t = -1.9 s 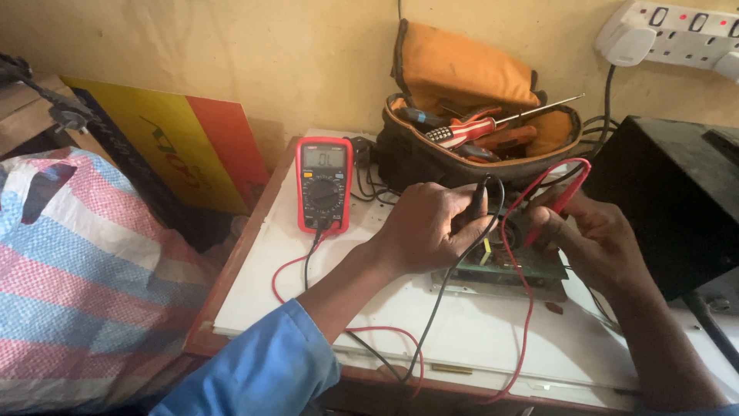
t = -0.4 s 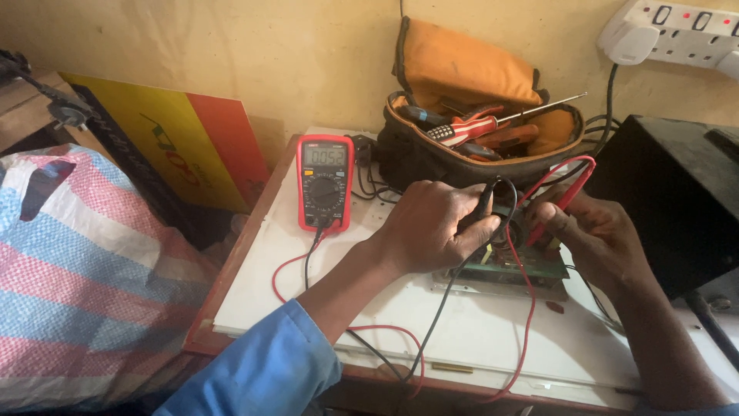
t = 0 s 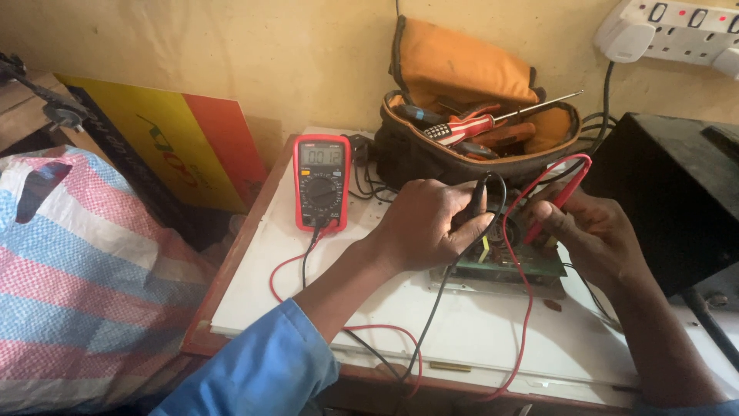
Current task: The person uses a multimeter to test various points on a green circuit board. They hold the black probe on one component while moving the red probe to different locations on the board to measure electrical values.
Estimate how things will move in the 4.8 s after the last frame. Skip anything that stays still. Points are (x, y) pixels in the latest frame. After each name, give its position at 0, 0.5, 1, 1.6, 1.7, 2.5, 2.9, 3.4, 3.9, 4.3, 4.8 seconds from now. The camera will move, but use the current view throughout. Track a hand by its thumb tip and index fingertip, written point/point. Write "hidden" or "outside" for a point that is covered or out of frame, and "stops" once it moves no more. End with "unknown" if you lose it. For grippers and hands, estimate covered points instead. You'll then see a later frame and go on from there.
black multimeter probe: (475, 202) (469, 193) (465, 191) (472, 205) (474, 209) (476, 221) (467, 199) (458, 201) (451, 204) (453, 207) (456, 211)
red multimeter probe: (554, 206) (556, 206) (560, 206) (559, 207) (559, 206) (560, 205) (563, 205) (563, 204) (535, 219) stops
left hand: (487, 219)/(478, 215) (486, 211)/(464, 220) (484, 201)/(468, 208) (489, 215)/(475, 218) (491, 218)/(472, 222) (498, 227)/(482, 220) (487, 211)/(465, 218) (471, 212)/(451, 224) (469, 213)/(459, 226) (474, 215)/(457, 225) (477, 219)/(460, 222)
right hand: (540, 210)/(531, 232) (540, 208)/(530, 226) (543, 208)/(529, 228) (541, 208)/(529, 230) (541, 208)/(528, 232) (541, 208)/(529, 233) (542, 209)/(530, 229) (540, 211)/(528, 215) (513, 235)/(517, 214) (512, 233)/(509, 220) (514, 233)/(502, 228)

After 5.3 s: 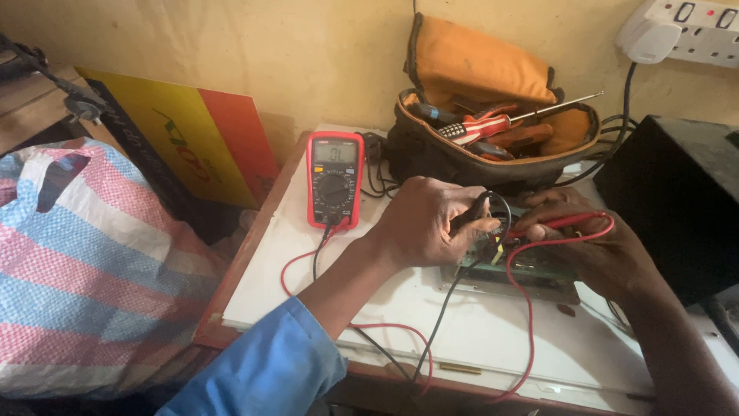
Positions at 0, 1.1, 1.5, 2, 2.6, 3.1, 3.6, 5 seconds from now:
black multimeter probe: (472, 213) (477, 205) (479, 207) (480, 207) (469, 197) (474, 202) (476, 203) (479, 209)
red multimeter probe: (552, 224) (580, 206) (587, 199) (570, 209) (575, 206) (573, 209) stops
right hand: (531, 236)/(517, 232) (565, 206)/(548, 210) (573, 196)/(551, 205) (557, 205)/(545, 217) (563, 204)/(547, 216) (560, 206)/(545, 223) stops

